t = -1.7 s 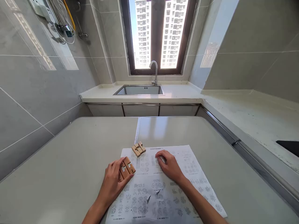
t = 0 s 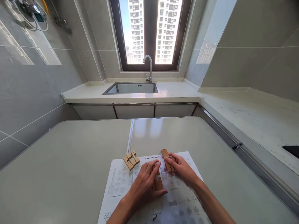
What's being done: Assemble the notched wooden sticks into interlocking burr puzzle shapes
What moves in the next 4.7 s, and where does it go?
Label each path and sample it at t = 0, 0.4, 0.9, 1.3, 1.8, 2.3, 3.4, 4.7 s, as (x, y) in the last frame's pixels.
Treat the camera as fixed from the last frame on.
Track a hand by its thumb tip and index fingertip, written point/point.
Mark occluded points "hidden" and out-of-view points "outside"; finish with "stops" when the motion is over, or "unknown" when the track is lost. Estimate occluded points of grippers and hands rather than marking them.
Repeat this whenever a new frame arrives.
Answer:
dark wooden notched slat: (167, 161) (167, 160) (164, 160) (158, 170) (159, 170) (161, 173) (161, 175) (155, 176)
dark wooden slotted slat: (153, 182) (153, 179) (151, 173) (148, 168) (150, 169) (151, 170) (153, 174) (157, 178)
left hand: (165, 193)/(163, 162) (163, 199)/(161, 163) (155, 189)/(151, 160) (152, 180)/(145, 157) (151, 183)/(148, 157) (152, 187)/(147, 158) (154, 192)/(151, 161) (160, 200)/(157, 164)
right hand: (165, 157)/(162, 160) (166, 157)/(163, 160) (166, 158)/(166, 168) (160, 166)/(163, 176) (160, 167)/(165, 178) (165, 162)/(164, 178) (162, 168)/(167, 180) (161, 167)/(151, 178)

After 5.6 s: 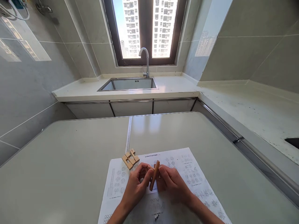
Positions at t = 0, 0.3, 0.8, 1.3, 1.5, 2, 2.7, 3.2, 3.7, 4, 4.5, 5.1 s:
dark wooden notched slat: (158, 174) (158, 174) (158, 174) (153, 167) (152, 168) (153, 169) (150, 174) (149, 181) (152, 187) (152, 187) (153, 189) (155, 188)
dark wooden slotted slat: (155, 175) (154, 176) (154, 176) (146, 166) (145, 167) (147, 169) (147, 169) (149, 171) (147, 178) (147, 180) hidden hidden
dark wooden notched slat: (161, 183) (161, 183) (161, 183) (161, 183) (161, 183) (162, 174) (158, 170) (163, 161) (156, 173) (154, 175) stops
left hand: (153, 170)/(153, 173) (154, 171)/(154, 175) (154, 170)/(154, 175) (143, 161)/(145, 168) (143, 161)/(144, 168) (146, 163)/(147, 169) (143, 163)/(147, 168) (145, 163)/(148, 172) (149, 166)/(150, 176) (149, 167)/(151, 175) (148, 167)/(151, 175) (149, 167)/(156, 169)
right hand: (160, 167)/(162, 181) (160, 167)/(163, 182) (160, 167)/(162, 182) (161, 169)/(159, 164) (158, 176)/(159, 166) (161, 174)/(159, 170) (158, 172)/(158, 170) (167, 158)/(163, 160) (161, 167)/(160, 168) (160, 169)/(160, 169) stops

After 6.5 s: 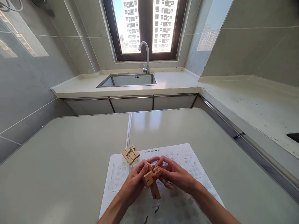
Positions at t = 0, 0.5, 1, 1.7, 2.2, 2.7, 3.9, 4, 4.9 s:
dark wooden notched slat: (154, 188) (155, 191) (153, 186) (157, 177) (158, 179) (150, 182) (157, 170) (157, 168) (154, 170)
dark wooden slotted slat: hidden hidden hidden (153, 166) (153, 167) (150, 174) (154, 164) (155, 162) (152, 167)
dark wooden notched slat: (152, 176) (153, 180) (152, 175) (154, 167) (155, 168) (152, 173) (155, 166) (156, 163) (151, 164)
left hand: (148, 164)/(153, 173) (149, 166)/(153, 175) (147, 162)/(157, 162) (150, 162)/(158, 156) (145, 165)/(154, 157) (138, 164)/(152, 164) (159, 180)/(150, 156) (165, 187)/(150, 154) (160, 185)/(152, 154)
right hand: (158, 168)/(159, 169) (159, 170)/(159, 172) (157, 168)/(152, 167) (160, 162)/(153, 163) (159, 163)/(158, 170) (156, 166)/(149, 168) (158, 163)/(153, 166) (159, 161)/(154, 165) (158, 166)/(155, 172)

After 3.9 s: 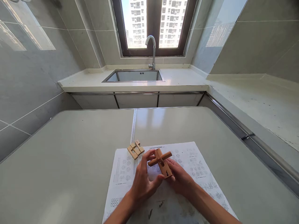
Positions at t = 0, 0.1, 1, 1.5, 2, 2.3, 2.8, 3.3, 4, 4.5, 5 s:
dark wooden notched slat: (163, 165) (163, 163) (160, 165) (166, 150) (186, 139) (186, 141) stops
dark wooden slotted slat: (160, 159) (161, 157) (158, 162) (166, 149) (186, 139) (186, 140) (184, 142) stops
dark wooden notched slat: (161, 161) (161, 159) (157, 158) (164, 152) (186, 139) (186, 141) stops
pale notched wooden stick: (132, 152) (132, 152) (132, 152) (132, 152) (132, 152) (132, 152) (132, 152) (132, 152) (133, 153) (133, 153) (151, 168)
pale notched wooden stick: (136, 149) (136, 149) (136, 149) (136, 149) (136, 149) (136, 149) (136, 149) (136, 149) (136, 150) (136, 150) (156, 168)
pale notched wooden stick: (140, 147) (140, 147) (140, 147) (140, 147) (140, 147) (140, 147) (140, 147) (140, 147) (139, 147) (140, 147) (161, 165)
left hand: (165, 175)/(155, 151) (171, 182)/(155, 149) (166, 179)/(157, 150) (159, 162)/(157, 147) (159, 162)/(159, 155) (159, 163)/(159, 157) (159, 164)/(160, 160) (149, 158)/(150, 156) (142, 153)/(133, 139) (142, 153)/(136, 139) (159, 175)/(158, 153)
right hand: (164, 158)/(158, 161) (165, 157)/(159, 160) (164, 162)/(161, 167) (171, 152)/(170, 160) (186, 141)/(187, 147) (187, 143)/(188, 147) (191, 141)/(195, 146) (172, 157)/(174, 164) (166, 159)/(169, 167) stops

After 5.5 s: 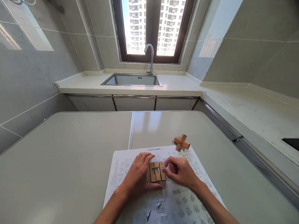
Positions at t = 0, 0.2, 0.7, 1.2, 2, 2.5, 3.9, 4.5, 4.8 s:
pale notched wooden stick: (152, 172) (151, 170) (151, 161) (152, 161) (157, 165) (158, 167) (151, 158) (153, 161) (154, 163)
pale notched wooden stick: (157, 172) (157, 172) (157, 172) (157, 172) (157, 172) (157, 172) (160, 162) stops
pale notched wooden stick: (163, 171) (163, 171) (163, 169) (162, 159) (158, 164) (158, 163) (149, 155) (152, 157) (154, 159)
left hand: (160, 187)/(158, 158) (157, 184)/(154, 162) (157, 172)/(151, 152) (160, 172)/(152, 152) (163, 178)/(157, 157) (165, 182)/(159, 159) (158, 166)/(149, 151) (158, 169)/(151, 153) (160, 172)/(153, 154)
right hand: (163, 169)/(167, 170) (161, 183)/(166, 172) (162, 179)/(165, 172) (167, 163)/(162, 157) (163, 167)/(161, 162) (163, 166)/(161, 161) (163, 165)/(159, 162) stops

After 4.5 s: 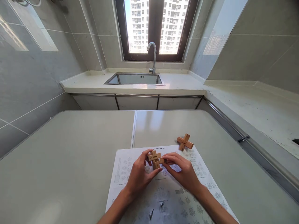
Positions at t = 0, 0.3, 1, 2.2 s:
pale notched wooden stick: (155, 160) (156, 162) (158, 164) (163, 158)
pale notched wooden stick: (155, 156) (156, 158) (157, 161) (162, 155)
left hand: (160, 168)/(153, 152) (162, 171)/(155, 153) (163, 176)/(158, 157) (163, 172)/(158, 151)
right hand: (166, 164)/(162, 159) (166, 164)/(161, 159) (167, 166)/(161, 162) (169, 153)/(168, 163)

